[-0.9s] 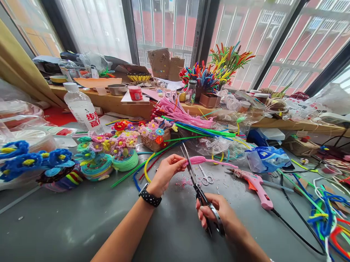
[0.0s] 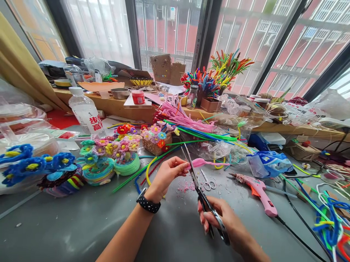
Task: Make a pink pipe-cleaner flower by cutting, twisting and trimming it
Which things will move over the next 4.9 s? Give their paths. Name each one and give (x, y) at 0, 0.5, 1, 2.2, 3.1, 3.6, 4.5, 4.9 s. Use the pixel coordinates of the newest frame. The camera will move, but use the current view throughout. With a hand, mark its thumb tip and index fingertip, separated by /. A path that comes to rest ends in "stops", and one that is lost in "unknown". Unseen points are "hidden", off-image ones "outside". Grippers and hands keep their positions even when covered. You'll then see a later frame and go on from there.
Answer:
pink pipe-cleaner flower bundle: (198, 163) (199, 160) (200, 162) (201, 160) (202, 162) (203, 159) (197, 159) (191, 153)
large black scissors: (201, 196) (201, 195) (200, 195) (201, 190) (204, 192) (206, 190) (204, 187) (205, 190)
left hand: (191, 165)/(186, 167) (188, 160)/(188, 163) (189, 157)/(186, 164) (194, 153)/(190, 158) (196, 156)/(191, 160) (195, 155)/(191, 161) (192, 153)/(188, 158) (187, 148)/(182, 153)
right hand: (200, 215)/(199, 214) (197, 206)/(195, 206) (197, 212)/(194, 210) (202, 204)/(198, 206) (208, 204)/(202, 209) (205, 206)/(203, 207) (210, 205)/(202, 204) (220, 214)/(200, 205)

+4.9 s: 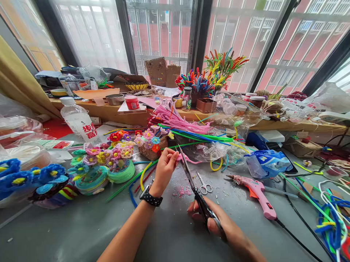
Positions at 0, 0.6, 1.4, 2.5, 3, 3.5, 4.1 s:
pink pipe-cleaner flower bundle: (184, 157) (193, 163) (191, 162) (190, 162) (188, 163) (187, 160) (188, 164)
left hand: (180, 152)/(175, 158) (188, 160)/(184, 165) (183, 160)/(182, 172) (184, 160)/(182, 172) (184, 157)/(183, 169) (180, 157)/(180, 169) (182, 157)/(179, 169)
right hand: (211, 222)/(193, 212) (205, 218)/(198, 215) (191, 217)/(196, 214) (203, 221)/(199, 215) (195, 213)/(198, 214) (197, 216)/(196, 214) (202, 215)/(201, 217)

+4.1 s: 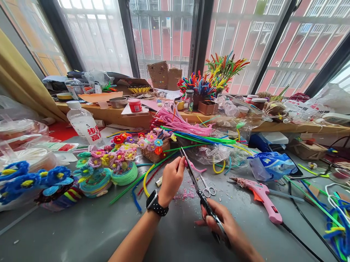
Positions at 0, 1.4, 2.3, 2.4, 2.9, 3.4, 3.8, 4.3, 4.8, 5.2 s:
pink pipe-cleaner flower bundle: (191, 165) (195, 164) (192, 168) (192, 169) (192, 167) (195, 165) (194, 163) (195, 167) (193, 165) (183, 158)
left hand: (185, 159)/(182, 170) (186, 158)/(186, 172) (187, 159)/(182, 172) (187, 159)/(182, 172) (187, 159)/(183, 171) (188, 160)/(185, 173) (188, 160)/(185, 173) (189, 163)/(186, 175) (188, 162)/(186, 174) (176, 155)/(176, 167)
right hand: (206, 218)/(205, 219) (219, 228)/(203, 219) (211, 225)/(205, 221) (209, 223)/(204, 221) (209, 222)/(202, 218) (208, 224)/(204, 220) (203, 222)/(202, 222) (210, 219)/(204, 216) (209, 220)/(201, 216) (217, 230)/(205, 220)

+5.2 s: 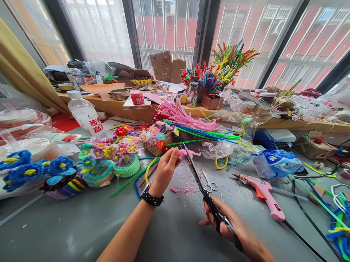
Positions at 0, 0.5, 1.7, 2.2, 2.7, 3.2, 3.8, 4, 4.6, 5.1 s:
pink pipe-cleaner flower bundle: (186, 154) (189, 151) (193, 158) (196, 159) (194, 159) (195, 160) (194, 160) (196, 161) (192, 159) (192, 160)
large black scissors: (207, 197) (207, 194) (204, 197) (206, 195) (204, 196) (204, 193) (201, 191) (204, 188) (202, 191) (202, 191)
left hand: (179, 150)/(178, 162) (179, 151)/(176, 163) (186, 155)/(183, 168) (188, 156)/(185, 170) (187, 156)/(183, 169) (189, 158)/(187, 170) (190, 158)/(187, 170) (192, 159)/(188, 173) (186, 155)/(181, 167) (187, 156)/(185, 167)
right hand: (220, 227)/(207, 215) (226, 228)/(210, 216) (218, 229)/(208, 220) (216, 220)/(209, 218) (207, 218)/(205, 218) (209, 215)/(206, 212) (206, 214)/(201, 210) (214, 211)/(206, 208) (205, 209)/(204, 211) (214, 221)/(206, 212)

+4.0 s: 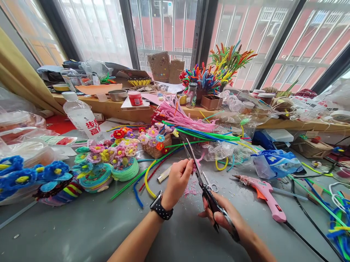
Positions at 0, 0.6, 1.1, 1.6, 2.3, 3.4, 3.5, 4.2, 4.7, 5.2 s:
pink pipe-cleaner flower bundle: (196, 164) (192, 162) (193, 163) (192, 163) (176, 189) (175, 189) (176, 185) (196, 155) (195, 174) (199, 174)
large black scissors: (207, 192) (204, 195) (204, 196) (200, 193) (234, 205) (260, 225) stops
left hand: (193, 161)/(189, 175) (187, 158)/(182, 170) (187, 159)/(186, 169) (185, 159)/(186, 170) (178, 155)/(178, 159) (179, 161)/(178, 161) (176, 156)/(174, 156) (193, 173)/(192, 163) (200, 174)/(199, 179) (205, 176)/(208, 177)
right hand: (217, 216)/(207, 211) (207, 213)/(206, 215) (216, 226)/(207, 216) (208, 213)/(203, 214) (231, 222)/(232, 219) (202, 177)/(198, 180) (204, 176)/(201, 179) (216, 174)/(213, 175) (207, 179)/(201, 178) (203, 170)/(203, 168)

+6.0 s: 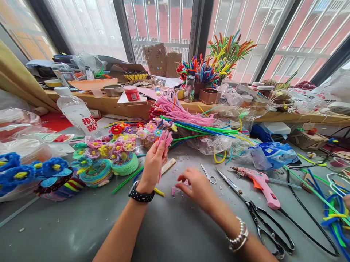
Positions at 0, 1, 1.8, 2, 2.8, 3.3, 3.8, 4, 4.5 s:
pink pipe-cleaner flower bundle: (165, 144) (168, 144) (170, 144) (175, 149) (187, 158) (189, 158) (184, 157) (182, 156) (180, 156)
small silver scissors: (209, 177) (209, 177) (209, 177) (209, 177) (209, 177) (209, 177) (209, 177) (205, 178) (204, 183)
short pink pipe-cleaner offcut: (173, 191) (188, 170) (294, 159) hidden hidden hidden hidden hidden hidden
left hand: (167, 141)/(166, 150) (169, 143)/(169, 152) (172, 146)/(169, 155) (177, 148)/(177, 158) (191, 161)/(191, 165) (193, 161)/(191, 165) (189, 159)/(188, 165) (188, 159)/(185, 168) (185, 157)/(187, 159)
right hand: (178, 184)/(179, 183) (189, 170)/(187, 170) (286, 154)/(284, 156) (274, 155)/(275, 149) (197, 158)/(196, 159) (199, 158)/(198, 161) (211, 175)/(213, 179) (211, 179)/(210, 181) (213, 185)/(210, 187)

